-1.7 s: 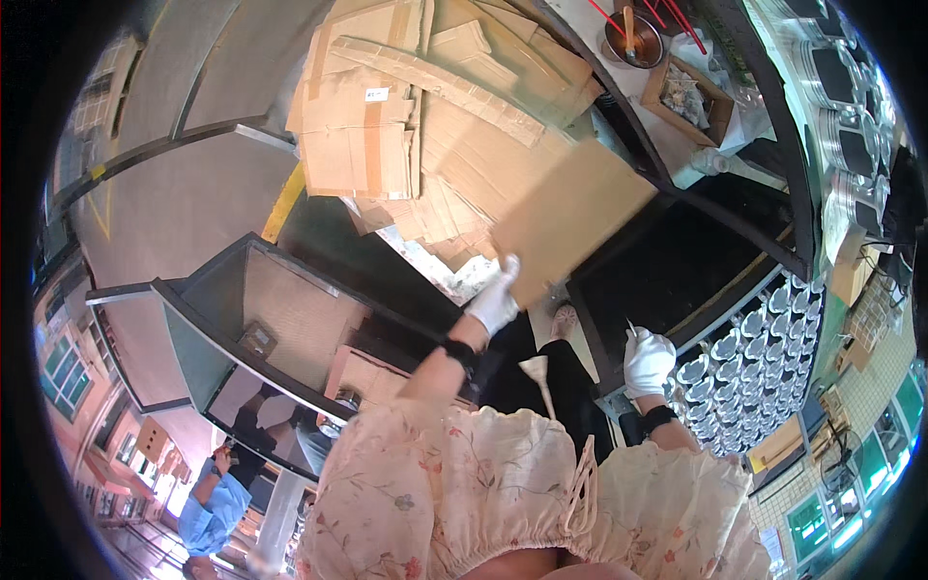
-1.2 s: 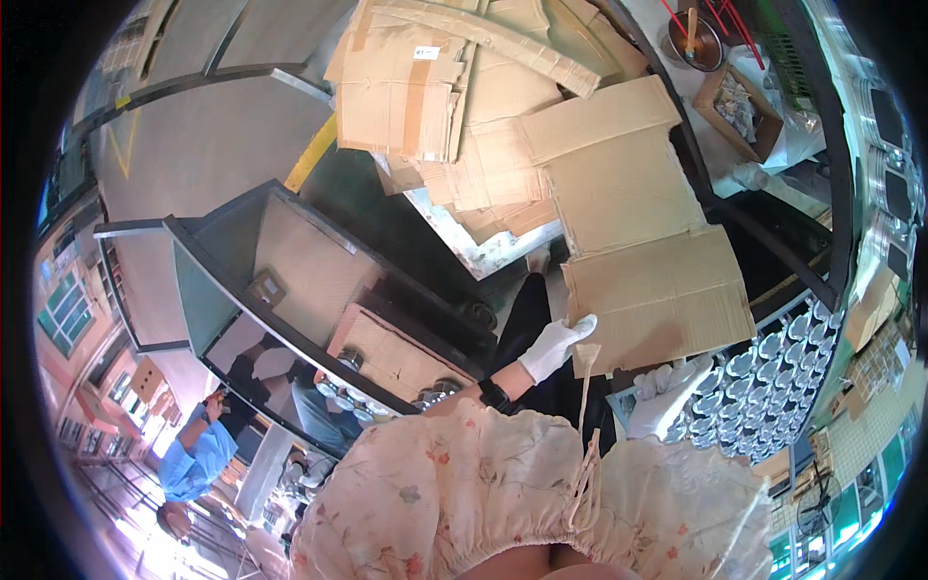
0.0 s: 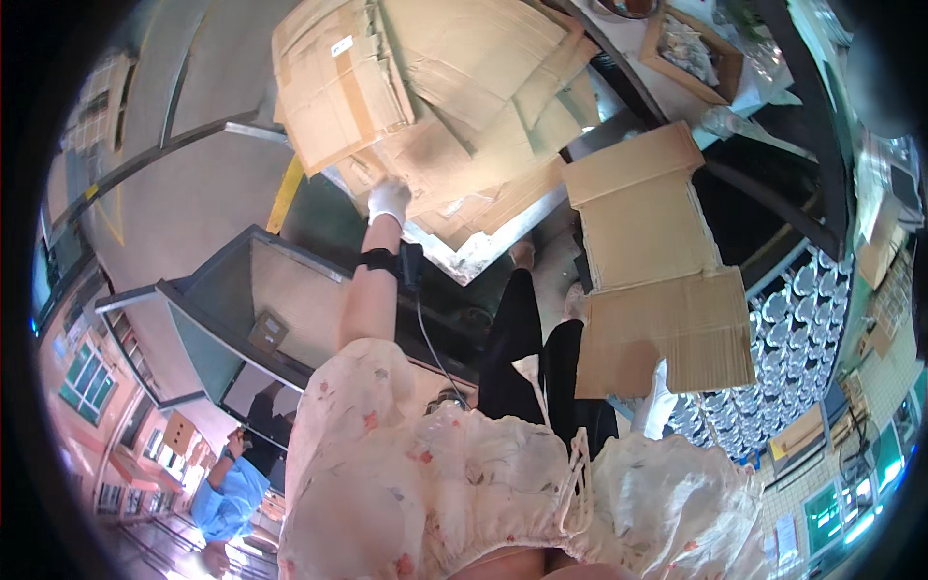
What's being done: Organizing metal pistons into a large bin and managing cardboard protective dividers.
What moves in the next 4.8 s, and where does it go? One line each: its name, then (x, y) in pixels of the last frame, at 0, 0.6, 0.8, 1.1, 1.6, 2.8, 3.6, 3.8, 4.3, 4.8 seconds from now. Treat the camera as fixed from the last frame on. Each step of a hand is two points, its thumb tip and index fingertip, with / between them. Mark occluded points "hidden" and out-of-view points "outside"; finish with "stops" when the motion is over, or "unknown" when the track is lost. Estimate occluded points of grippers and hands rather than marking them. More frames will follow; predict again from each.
large torn flattened cardboard box: (652, 261) (652, 266) (651, 266) (653, 265) (653, 320) (700, 507) (655, 548) (651, 544) (675, 543) (717, 530)
narrow folded cardboard strip: (432, 157) (432, 151) (445, 170) (479, 229) (495, 369) (593, 527) (688, 536) (689, 535) (714, 524) (752, 514)
left hand: (400, 192)/(404, 179) (440, 170)/(445, 179) (462, 224)/(466, 229) (499, 315)/(503, 319) (501, 418)/(500, 418) (558, 540)/(557, 526) (666, 539)/(669, 533) (674, 537)/(676, 531) (712, 524)/(712, 521) (746, 516)/(746, 512)
right hand: (661, 365)/(665, 357) (670, 370)/(670, 363) (663, 365)/(662, 358) (670, 369)/(662, 361) (671, 388)/(665, 367) (668, 529)/(670, 513) (631, 550)/(633, 544) (632, 548)/(635, 543) (659, 549)/(660, 544) (702, 534)/(703, 529)

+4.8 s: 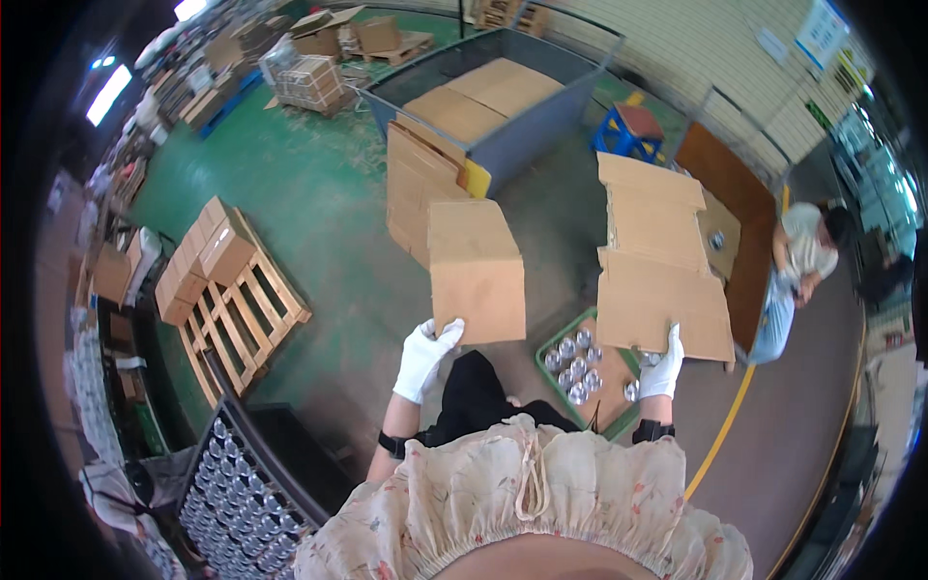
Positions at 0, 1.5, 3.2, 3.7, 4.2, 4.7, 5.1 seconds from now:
large torn flattened cardboard box: (660, 257) (615, 70) (556, 89) (501, 104) (499, 113) (493, 123) (487, 167)
narrow folded cardboard strip: (476, 270) (504, 81) (447, 96) stops
left hand: (460, 326)/(458, 324) (490, 81)/(482, 88) (472, 92)/(474, 101) (456, 130)/(455, 135) (463, 149)/(461, 150) (466, 161)/(462, 161) (460, 185)/(457, 190)
right hand: (672, 327)/(663, 320) (641, 81)/(636, 87) (602, 87)/(601, 87) (535, 82)/(535, 89) (532, 87)/(535, 95) (531, 96)/(536, 103) (544, 97)/(544, 98)

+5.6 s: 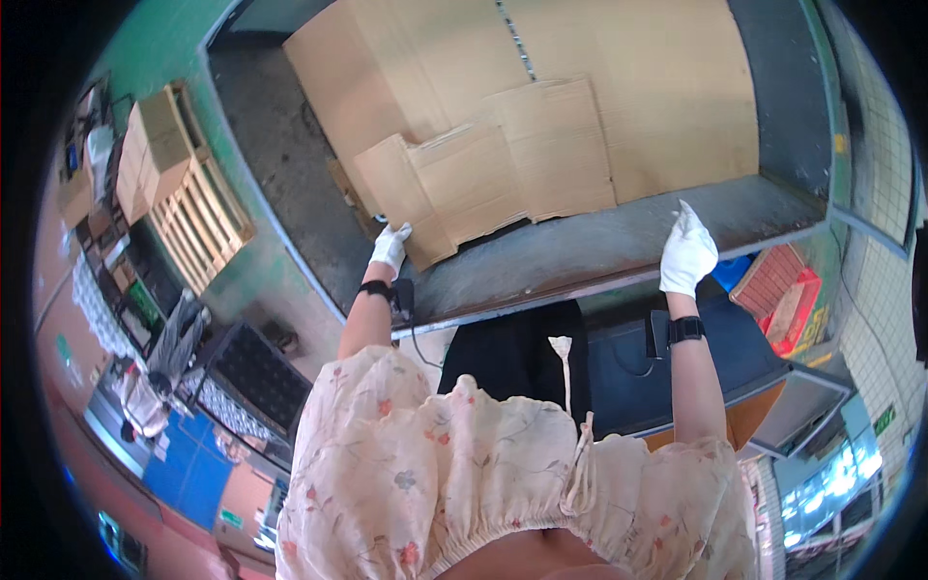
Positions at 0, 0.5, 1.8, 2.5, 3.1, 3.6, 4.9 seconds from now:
large torn flattened cardboard box: (486, 170) (462, 177) (463, 175) (466, 169) (362, 80) (289, 452) (374, 450)
small utility knife: (682, 212) (683, 216) (681, 219) (678, 219) (673, 203) hidden (299, 460)
left hand: (411, 226)/(411, 218) (391, 231)/(379, 236) (426, 209)/(390, 214) (438, 154)/(423, 130) (322, 91)/(303, 100) (323, 523)/(317, 510) (372, 508)/(372, 498)
right hand: (683, 215)/(685, 204) (684, 213)/(684, 204) (684, 218)/(685, 209) (679, 221)/(680, 207) (673, 214)/(678, 203) (637, 238)/(633, 223) (296, 460)/(310, 462)

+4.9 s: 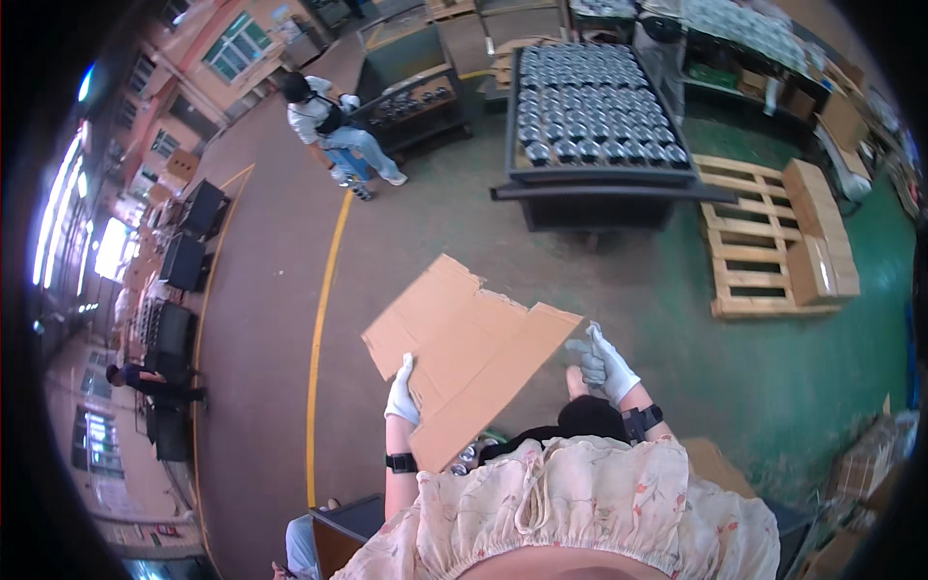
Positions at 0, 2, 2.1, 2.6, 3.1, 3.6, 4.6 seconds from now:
large torn flattened cardboard box: (464, 348) (484, 89) (492, 83) (524, 60) (544, 55) (557, 59) (557, 59)
plain rectangular cardboard sheet: hidden hidden hidden hidden hidden (526, 92) (491, 15)
small utility knife: (589, 329) hidden hidden hidden hidden (561, 54) hidden
left hand: (405, 359)/(417, 355) (413, 128)/(414, 130) (431, 99)/(432, 102) (467, 63)/(467, 67) (488, 68)/(491, 74) (504, 88)/(502, 92) (464, 18)/(466, 20)
right hand: (597, 332)/(574, 346) (469, 56)/(471, 61) (478, 49)/(481, 53) (511, 28)/(515, 31) (539, 27)/(541, 31) (557, 52)/(560, 57) (520, 35)/(524, 41)

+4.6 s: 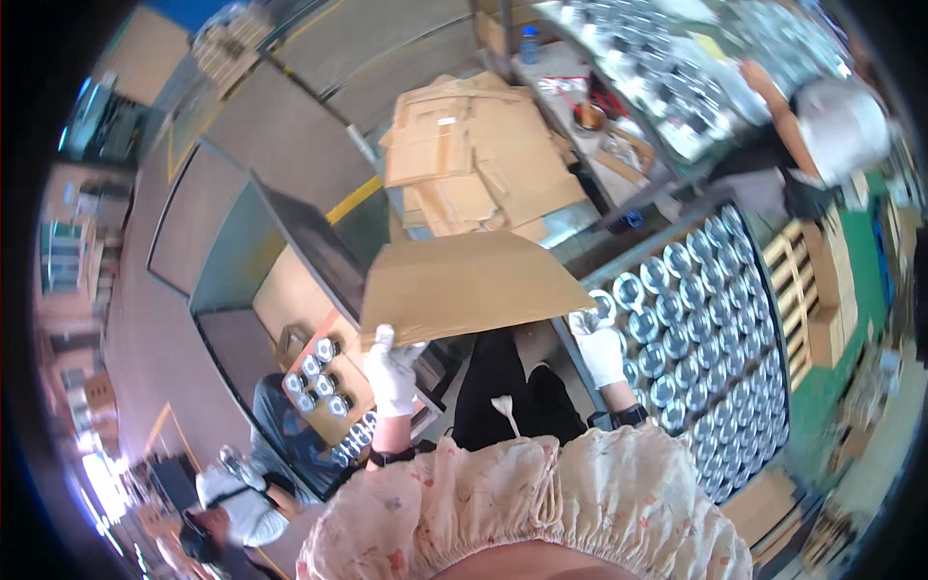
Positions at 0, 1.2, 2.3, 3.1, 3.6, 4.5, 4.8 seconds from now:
plain rectangular cardboard sheet: (471, 287) outside outside (808, 554) (793, 539) (773, 547) (773, 547)
small utility knife: hidden hidden hidden outside outside (757, 578) (753, 576)
left hand: (386, 328)/(389, 316) outside outside (792, 563)/(797, 559) (788, 545)/(792, 539) (763, 526)/(766, 520) (774, 526)/(782, 520)
right hand: (579, 319)/(585, 319) outside outside outside outside (757, 577)/(757, 577) (754, 575)/(753, 575)

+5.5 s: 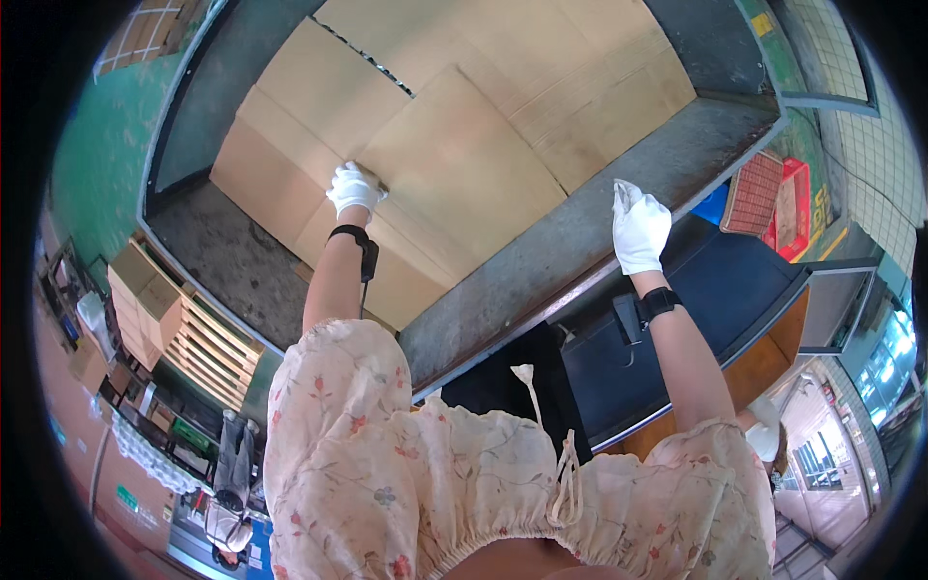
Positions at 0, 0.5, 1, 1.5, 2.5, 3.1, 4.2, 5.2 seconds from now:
plain rectangular cardboard sheet: (432, 196) (409, 200) (409, 200) (409, 200) hidden hidden hidden hidden
small utility knife: (619, 191) (611, 167) (558, 153) (506, 233) (530, 424) (593, 392) (585, 397) (585, 397)
left hand: (386, 192)/(350, 164) (479, 289)/(467, 290) (405, 426)/(398, 417) (504, 426)/(510, 419) (561, 504)/(555, 493) (611, 438)/(609, 425) (750, 316)/(752, 305) (725, 263)/(728, 263)
right hand: (617, 191)/(622, 185) (619, 177)/(626, 184) (551, 214)/(541, 219) (499, 313)/(517, 315) (558, 494)/(561, 479) (524, 439)/(516, 428) (711, 368)/(712, 360) (714, 295)/(708, 290)

